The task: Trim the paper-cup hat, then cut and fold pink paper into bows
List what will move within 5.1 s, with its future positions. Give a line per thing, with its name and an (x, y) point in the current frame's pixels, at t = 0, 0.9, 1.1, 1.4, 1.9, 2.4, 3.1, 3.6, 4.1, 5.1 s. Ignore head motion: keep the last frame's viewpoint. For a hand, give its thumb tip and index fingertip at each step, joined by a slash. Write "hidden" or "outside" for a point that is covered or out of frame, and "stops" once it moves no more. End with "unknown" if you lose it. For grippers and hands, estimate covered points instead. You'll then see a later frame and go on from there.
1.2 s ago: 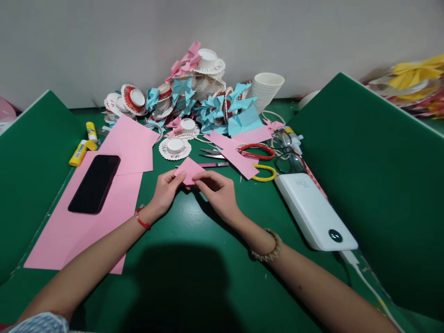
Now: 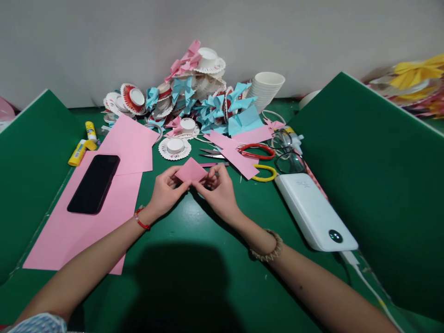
small folded pink paper: (191, 170) (197, 177) (197, 179) (201, 180) (203, 185) (201, 187) (189, 187) (193, 191) (189, 190) (185, 184)
left hand: (193, 182)/(189, 171) (192, 185)/(187, 171) (187, 182)/(189, 176) (193, 180)/(193, 182) (196, 181)/(188, 193) (196, 182)/(190, 192) (187, 175)/(185, 181) (190, 178)/(190, 183) (186, 175)/(185, 180) (184, 168)/(181, 173)
right hand: (192, 183)/(210, 179) (195, 182)/(198, 174) (193, 183)/(196, 181) (195, 178)/(199, 177) (195, 179)/(199, 179) (201, 173)/(201, 179) (196, 179)/(197, 180) (196, 179)/(197, 182) (195, 180)/(194, 184) (193, 180)/(192, 181)

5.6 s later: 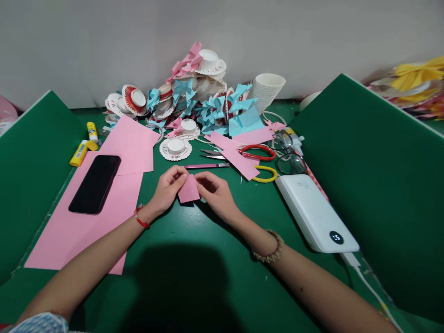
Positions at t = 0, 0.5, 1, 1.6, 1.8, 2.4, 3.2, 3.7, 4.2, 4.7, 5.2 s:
small folded pink paper: (189, 189) (193, 180) (192, 177) (192, 178) (193, 178) (190, 184) (200, 184) (202, 186) (190, 187) stops
left hand: (189, 174)/(187, 178) (197, 185)/(196, 179) (193, 182)/(193, 185) (191, 182)/(192, 182) (191, 182)/(193, 181) (194, 184)/(194, 187) (200, 195)/(198, 195) (200, 194)/(199, 188) (194, 180)/(192, 183) (192, 179)/(188, 176) (190, 180)/(191, 181)
right hand: (191, 183)/(192, 182) (196, 179)/(197, 185) (197, 180)/(189, 174) (196, 181)/(189, 173) (196, 180)/(192, 174) (195, 181)/(195, 185) (208, 172)/(208, 176) (206, 173)/(206, 177) (199, 178)/(197, 177) (197, 180)/(189, 175) (197, 182)/(187, 173)

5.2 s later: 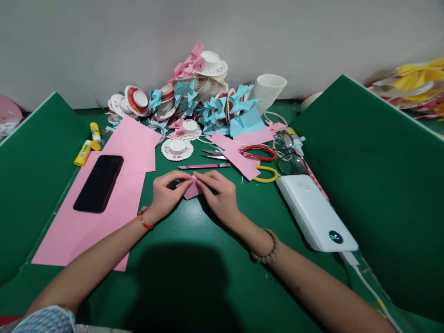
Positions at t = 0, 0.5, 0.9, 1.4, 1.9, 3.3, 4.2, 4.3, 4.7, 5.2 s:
small folded pink paper: (191, 188) (195, 185) (195, 186) (194, 184) (195, 186) (195, 171) (195, 166) (195, 166) (195, 168) (198, 172)
left hand: (192, 180)/(192, 181) (194, 181)/(196, 180) (194, 183)/(194, 186) (196, 184)/(195, 188) (200, 186)/(196, 192) (190, 176)/(187, 175) (193, 182)/(193, 180) (193, 182)/(193, 181) (194, 183)/(192, 182) (196, 185)/(189, 184)
right hand: (199, 181)/(189, 173) (200, 181)/(192, 180) (197, 184)/(193, 185) (203, 180)/(200, 185) (204, 178)/(205, 186) (194, 184)/(191, 184) (196, 182)/(196, 184) (197, 181)/(195, 183) (196, 182)/(205, 181) (196, 184)/(216, 177)

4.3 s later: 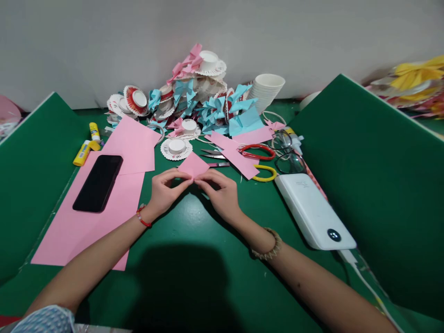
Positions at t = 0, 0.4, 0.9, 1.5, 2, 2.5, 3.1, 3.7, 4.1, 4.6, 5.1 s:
small folded pink paper: (194, 166) (194, 168) (197, 171) (193, 172) (194, 172) (195, 171) (190, 173) (195, 181) (198, 182) (196, 175) (195, 175)
left hand: (192, 181)/(192, 180) (193, 182)/(192, 181) (195, 184)/(188, 183) (195, 182)/(179, 170) (195, 181)/(186, 172) (201, 188)/(197, 176) (195, 182)/(192, 187) (196, 190)/(194, 194) (198, 191)/(190, 199) (195, 182)/(197, 176) (193, 183)/(195, 178)
right hand: (196, 181)/(194, 183) (195, 181)/(204, 180) (195, 183)/(215, 176) (191, 183)/(210, 173) (200, 174)/(207, 172) (201, 173)/(209, 171) (198, 176)/(205, 170) (194, 184)/(195, 184) (203, 173)/(204, 179) (207, 171)/(203, 171) (205, 174)/(203, 175)

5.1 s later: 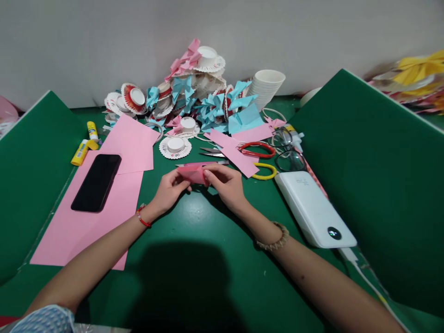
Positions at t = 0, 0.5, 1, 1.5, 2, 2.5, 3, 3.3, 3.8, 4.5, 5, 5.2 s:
small folded pink paper: (194, 174) (194, 178) (201, 169) (197, 172) (199, 177) (197, 175) (196, 175) (197, 173) (192, 181) (188, 184) (186, 179) (192, 183)
left hand: (192, 181)/(193, 177) (194, 180)/(194, 182) (191, 176)/(188, 180) (185, 174)/(183, 182) (186, 173)/(186, 166) (188, 175)/(179, 166) (189, 176)/(183, 172) (191, 179)/(188, 171) (189, 177)/(188, 175) (190, 176)/(189, 178) (192, 179)/(190, 177) (193, 179)/(196, 181)
right hand: (204, 173)/(201, 174) (203, 177)/(197, 167) (212, 167)/(210, 161) (197, 180)/(194, 178) (195, 186)/(201, 188) (196, 185)/(197, 176) (197, 180)/(199, 167) (199, 174)/(209, 157) (195, 179)/(193, 178) (196, 178)/(194, 175) (193, 181)/(193, 181) (196, 178)/(197, 179)

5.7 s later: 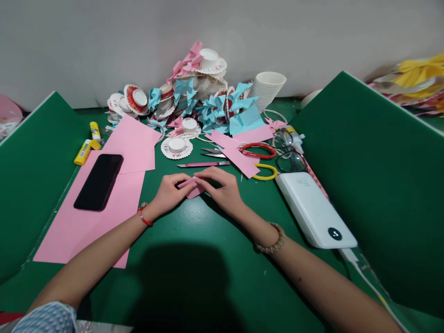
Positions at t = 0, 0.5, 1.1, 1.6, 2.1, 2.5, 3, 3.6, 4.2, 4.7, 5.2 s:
left hand: (197, 183)/(196, 188) (197, 183)/(193, 190) (193, 179)/(194, 188) (194, 180)/(194, 189) (194, 177)/(196, 184) (193, 179)/(193, 187) (197, 183)/(194, 190) (199, 188)/(193, 172) (200, 185)/(191, 173) (192, 178)/(187, 170) (199, 187)/(196, 180)
right hand: (196, 179)/(194, 180) (196, 179)/(195, 183) (200, 180)/(196, 183) (195, 180)/(196, 182) (200, 177)/(199, 180) (196, 182)/(198, 184) (193, 188)/(201, 189) (196, 185)/(202, 187) (195, 179)/(199, 181) (199, 175)/(204, 184) (194, 185)/(198, 181)

